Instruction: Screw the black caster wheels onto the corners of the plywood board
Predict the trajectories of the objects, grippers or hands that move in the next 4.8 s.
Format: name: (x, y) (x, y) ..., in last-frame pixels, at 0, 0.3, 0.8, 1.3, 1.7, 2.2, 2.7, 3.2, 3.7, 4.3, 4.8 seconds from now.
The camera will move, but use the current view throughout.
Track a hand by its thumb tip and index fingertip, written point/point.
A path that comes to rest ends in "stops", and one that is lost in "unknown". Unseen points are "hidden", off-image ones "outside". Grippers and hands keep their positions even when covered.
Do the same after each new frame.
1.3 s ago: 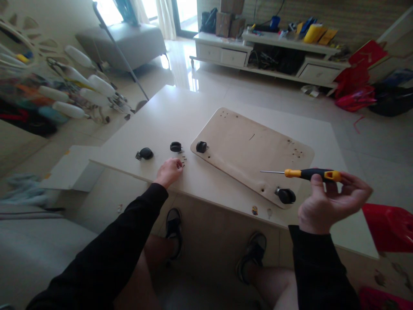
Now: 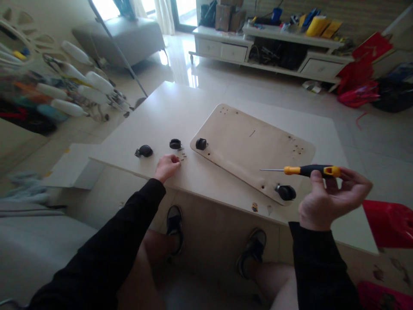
yellow and black screwdriver: (305, 171) (306, 171) (303, 171) (303, 172) (303, 171) (303, 171) (305, 172) (304, 172) (304, 174) (294, 172) (284, 169)
small metal screw: hidden hidden hidden hidden hidden hidden hidden hidden hidden (190, 161) (204, 159)
left hand: (179, 164)/(180, 164) (180, 160)/(179, 161) (179, 160)/(178, 160) (176, 159)/(175, 160) (178, 166)/(177, 166) (177, 166)/(179, 164) (176, 163)/(178, 162) (176, 167)/(178, 165) (176, 167)/(179, 166) (188, 162)/(190, 163) (193, 168)/(195, 167)
right hand: (310, 175)/(338, 174) (311, 175)/(340, 173) (308, 175)/(337, 172) (308, 175)/(336, 172) (308, 174)/(336, 171) (309, 174)/(338, 171) (312, 174)/(339, 173) (311, 175)/(339, 173) (311, 176)/(340, 174) (306, 173)/(332, 171) (295, 169)/(318, 166)

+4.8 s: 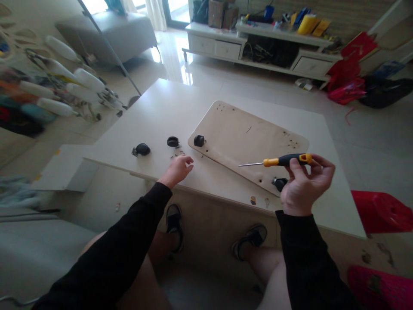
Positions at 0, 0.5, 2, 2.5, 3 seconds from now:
yellow and black screwdriver: (280, 161) (280, 161) (276, 162) (258, 160) (255, 161)
small metal screw: (202, 156) (202, 156) (222, 167) (219, 169) (215, 169)
left hand: (191, 165)/(193, 164) (199, 166)/(202, 159) (221, 168)/(220, 167) (217, 171)/(219, 167) (214, 171)/(217, 168)
right hand: (291, 160)/(312, 157) (291, 161)/(312, 157) (293, 158)/(309, 157) (274, 154)/(287, 154) (269, 154)/(283, 155)

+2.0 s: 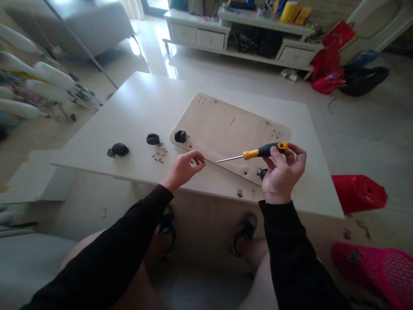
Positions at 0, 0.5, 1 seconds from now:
yellow and black screwdriver: (257, 153) (240, 153) (237, 154)
right hand: (272, 148)/(288, 146) (254, 145)/(268, 144) (249, 145)/(264, 146)

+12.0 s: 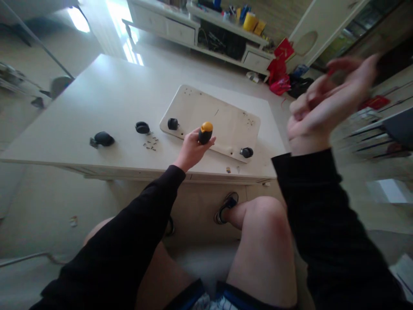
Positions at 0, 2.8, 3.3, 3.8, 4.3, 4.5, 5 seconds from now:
yellow and black screwdriver: (205, 135) (225, 136) (244, 135) (275, 130) (272, 131) (270, 131) (262, 134)
small metal screw: hidden hidden (231, 150) (243, 139) (245, 143) (245, 144) (244, 147)
left hand: (214, 139)/(209, 145) (233, 139)/(229, 143) (236, 152)/(234, 136) (242, 159)/(242, 153) (248, 162)/(242, 148) (248, 164)/(243, 150) (254, 170)/(245, 154)

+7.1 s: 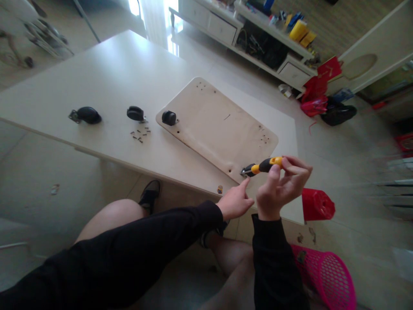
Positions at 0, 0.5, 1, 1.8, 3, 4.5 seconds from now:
yellow and black screwdriver: (263, 166) (262, 167) (261, 168) (262, 169) (263, 167) (299, 179)
left hand: (253, 201)/(249, 178) (252, 202)/(250, 182) (252, 201)/(250, 186) (253, 201)/(251, 190) (248, 202)/(249, 190) (224, 176)/(215, 166)
right hand: (272, 166)/(276, 164) (275, 168)/(274, 166) (277, 169)/(275, 164) (274, 163)/(280, 164) (266, 163)/(282, 159) (332, 176)/(339, 174)

